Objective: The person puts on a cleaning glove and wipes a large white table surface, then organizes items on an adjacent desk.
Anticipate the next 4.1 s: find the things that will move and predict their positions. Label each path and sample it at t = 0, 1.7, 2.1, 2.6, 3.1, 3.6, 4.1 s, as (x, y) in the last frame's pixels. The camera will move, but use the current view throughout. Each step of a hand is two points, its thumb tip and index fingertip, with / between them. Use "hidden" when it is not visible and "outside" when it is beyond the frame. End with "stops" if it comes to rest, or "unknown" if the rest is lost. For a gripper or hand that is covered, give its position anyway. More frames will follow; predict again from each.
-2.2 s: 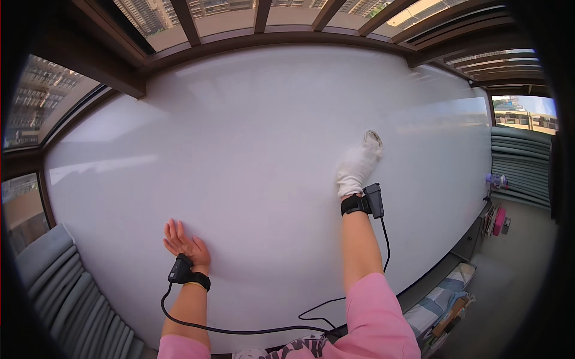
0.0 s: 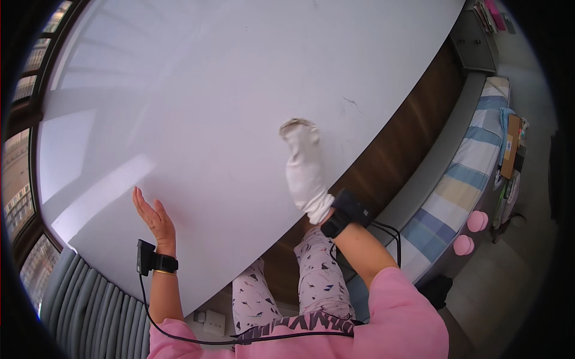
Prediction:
left hand: (155, 199)/(138, 188) (212, 118)/(193, 109) (219, 126)/(198, 117) (204, 137)/(186, 122) (200, 7)/(181, 3) (222, 17)/(199, 9) (226, 16)/(202, 8)
right hand: (292, 155)/(288, 138) (440, 53)/(431, 48) (163, 68)/(148, 70) (434, 19)/(435, 17) outside outside/(125, 6) outside

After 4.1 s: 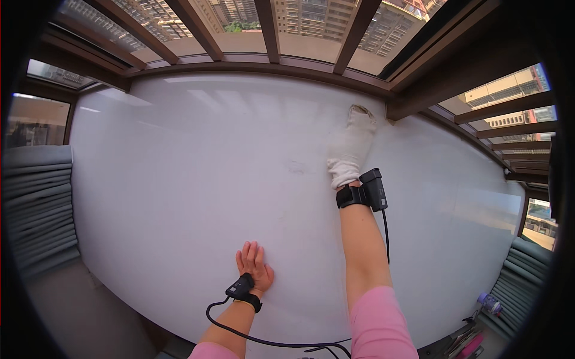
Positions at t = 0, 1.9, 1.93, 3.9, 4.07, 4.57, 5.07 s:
left hand: (264, 266)/(261, 247) (225, 252)/(213, 240) (225, 253)/(213, 241) (330, 262)/(347, 253) (336, 262)/(349, 252) (324, 268)/(320, 257) (328, 273)/(324, 259)
right hand: (345, 126)/(352, 111) (232, 242)/(223, 229) (225, 238)/(216, 226) (326, 336)/(321, 332) (402, 312)/(405, 307) (389, 307)/(394, 297) (436, 310)/(439, 305)

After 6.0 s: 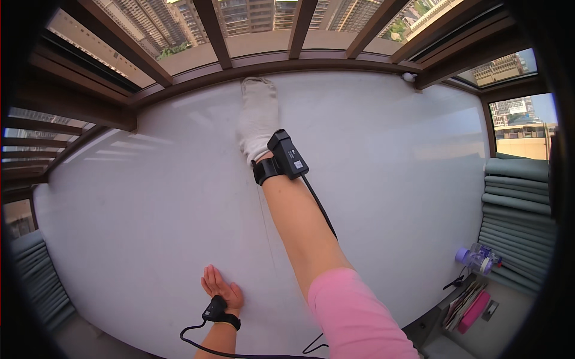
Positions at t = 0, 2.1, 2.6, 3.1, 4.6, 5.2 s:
left hand: (232, 282)/(216, 266) (292, 269)/(293, 250) (277, 284)/(291, 254) (264, 284)/(278, 255) (259, 314)/(257, 303) (306, 321)/(306, 309)
right hand: (253, 102)/(255, 87) (383, 340)/(383, 336) (333, 308)/(332, 301) (406, 329)/(411, 322) (351, 340)/(349, 335) (405, 307)/(407, 299)

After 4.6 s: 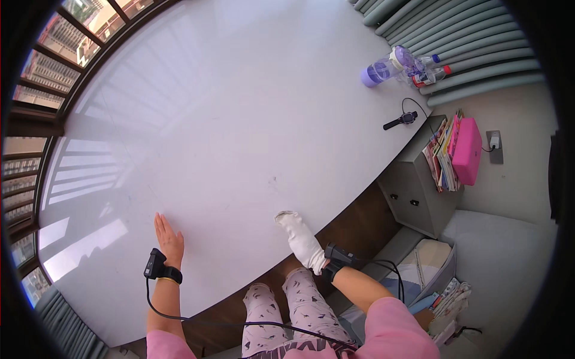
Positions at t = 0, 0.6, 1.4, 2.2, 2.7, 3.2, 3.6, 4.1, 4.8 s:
purple reusable water bottle: (386, 67) (386, 67) (344, 72) (178, 179) (187, 189) stops
left hand: (177, 234)/(161, 216) (220, 223)/(200, 200) (347, 88)/(332, 78) (200, 177)/(176, 190) (208, 68)/(189, 65) (213, 77)/(193, 75) (203, 78)/(187, 75) (206, 79)/(191, 78) (193, 85)/(180, 80)
right hand: (288, 231)/(281, 225) (355, 169)/(348, 157) (369, 171)/(359, 165) (332, 123)/(325, 122) (286, 34)/(280, 31) (180, 51)/(170, 51) outside (356, 11)/(357, 9) (377, 74)/(377, 75)

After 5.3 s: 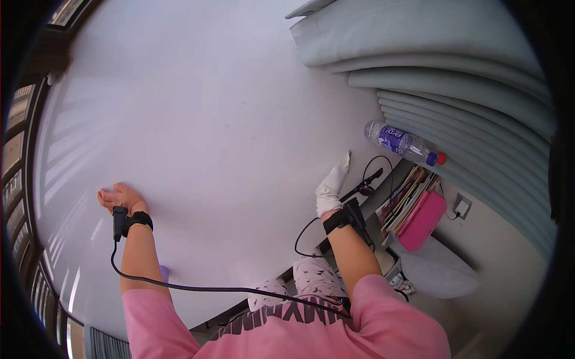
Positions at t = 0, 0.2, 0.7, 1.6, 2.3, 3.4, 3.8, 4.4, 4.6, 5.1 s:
left hand: (114, 183)/(101, 188) (114, 181)/(102, 186) (106, 181)/(95, 186) (125, 190)/(107, 189) (118, 172)/(103, 177) (219, 225)/(210, 206) (235, 321)/(236, 318) (222, 328)/(223, 324) (218, 329)/(219, 324) (240, 286)/(237, 276)
right hand: (345, 164)/(352, 155) (377, 168)/(382, 155) (332, 153)/(337, 135) outside (262, 31)/(253, 14) (286, 261)/(276, 258) (407, 199)/(404, 171) (420, 194)/(424, 171) (418, 194)/(423, 170) (432, 171)/(432, 150)

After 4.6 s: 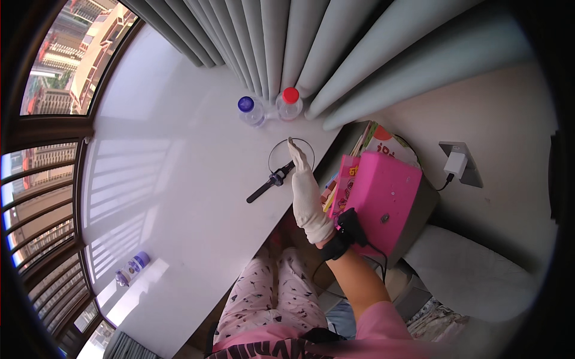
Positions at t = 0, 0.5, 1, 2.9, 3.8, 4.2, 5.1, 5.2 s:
clear bottle with blue cap: (251, 111) (251, 111) (241, 101) (146, 129) stops
clear bottle with red cap: (288, 104) (288, 104) (288, 104) (237, 97) (190, 111) stops
dark smartwatch with charging cable: (277, 179) (277, 179) (277, 179) (277, 179) (278, 176) (281, 178) (366, 207) (425, 229)
left hand: (189, 324)/(193, 322) (182, 275)/(182, 268) (258, 116)/(239, 89) (243, 108)/(224, 90) (270, 192)/(262, 176) (266, 186)/(263, 179) (328, 212)/(336, 183) (383, 233)/(400, 212)
right hand: (295, 171)/(295, 142) (304, 137)/(307, 115) (309, 125)/(315, 103) unknown

